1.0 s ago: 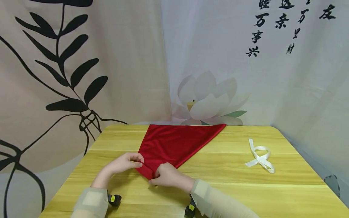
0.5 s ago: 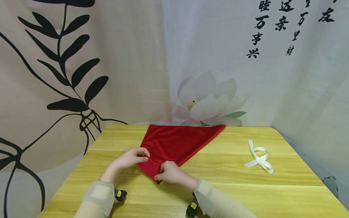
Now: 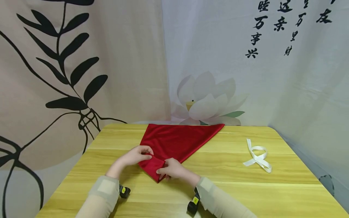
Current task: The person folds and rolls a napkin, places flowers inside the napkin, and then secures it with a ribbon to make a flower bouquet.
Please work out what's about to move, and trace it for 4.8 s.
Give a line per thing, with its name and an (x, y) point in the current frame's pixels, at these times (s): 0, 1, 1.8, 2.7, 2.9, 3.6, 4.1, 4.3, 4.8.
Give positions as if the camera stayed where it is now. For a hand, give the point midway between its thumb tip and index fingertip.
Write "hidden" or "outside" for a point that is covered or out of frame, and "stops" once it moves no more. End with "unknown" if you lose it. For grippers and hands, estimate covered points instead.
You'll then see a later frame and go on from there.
left hand: (149, 157) (155, 159) (148, 158) (154, 168) stops
right hand: (155, 172) (165, 168) (167, 170) (161, 175) (160, 176) (157, 180) (156, 182) (156, 181) (158, 179)

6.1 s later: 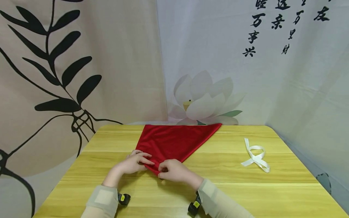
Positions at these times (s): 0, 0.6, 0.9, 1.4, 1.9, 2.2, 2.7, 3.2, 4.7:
left hand: (147, 166) (146, 162) (145, 160) (149, 153) (155, 150) (157, 149) (159, 146) (163, 153) unknown
right hand: (157, 175) (158, 170) (159, 167) (164, 161) (169, 160) (173, 160) (177, 162) (177, 162) (170, 169)

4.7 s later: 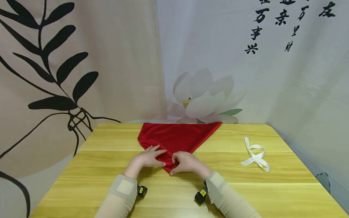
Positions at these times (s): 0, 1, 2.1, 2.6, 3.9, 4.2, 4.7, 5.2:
red cloth napkin: (172, 140) (172, 140) (172, 140) (172, 141) (178, 145) stops
right hand: (169, 169) (167, 170) (170, 167) (171, 170) (180, 160) (182, 157) (185, 155) (187, 156)

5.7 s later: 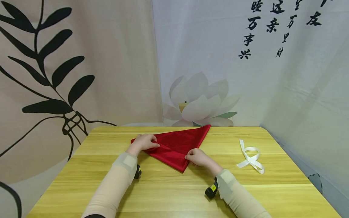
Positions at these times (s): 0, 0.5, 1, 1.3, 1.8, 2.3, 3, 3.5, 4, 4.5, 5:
left hand: (154, 146) (149, 142) (143, 139) (142, 137) (142, 139) (143, 139) (160, 146) (167, 152) (167, 156) unknown
right hand: (184, 159) (184, 159) (184, 159) (184, 159) (185, 159) (184, 159) (184, 159) (184, 159) (182, 162) (179, 167) (179, 171)

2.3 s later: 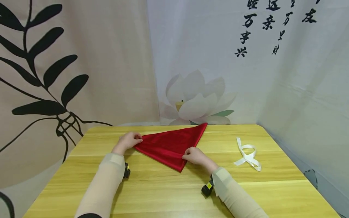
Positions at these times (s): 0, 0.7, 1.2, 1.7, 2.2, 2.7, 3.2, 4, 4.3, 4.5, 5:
left hand: (140, 139) (157, 146) (164, 152) (164, 156) unknown
right hand: (181, 159) (181, 158) (181, 159) (180, 161) (176, 167) (176, 170) (179, 167) (182, 165) (184, 164) (185, 163) (187, 158)

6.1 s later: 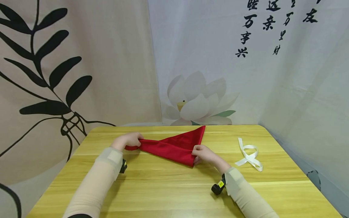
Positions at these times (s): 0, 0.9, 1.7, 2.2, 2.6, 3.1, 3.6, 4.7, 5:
left hand: (138, 145) (133, 139) (140, 137) (159, 148) (166, 157) (167, 159) (167, 159) (162, 153) (161, 152)
right hand: (190, 155) (191, 156) (190, 158) (191, 158) (190, 157) (187, 159) (186, 166) (192, 161) (192, 160)

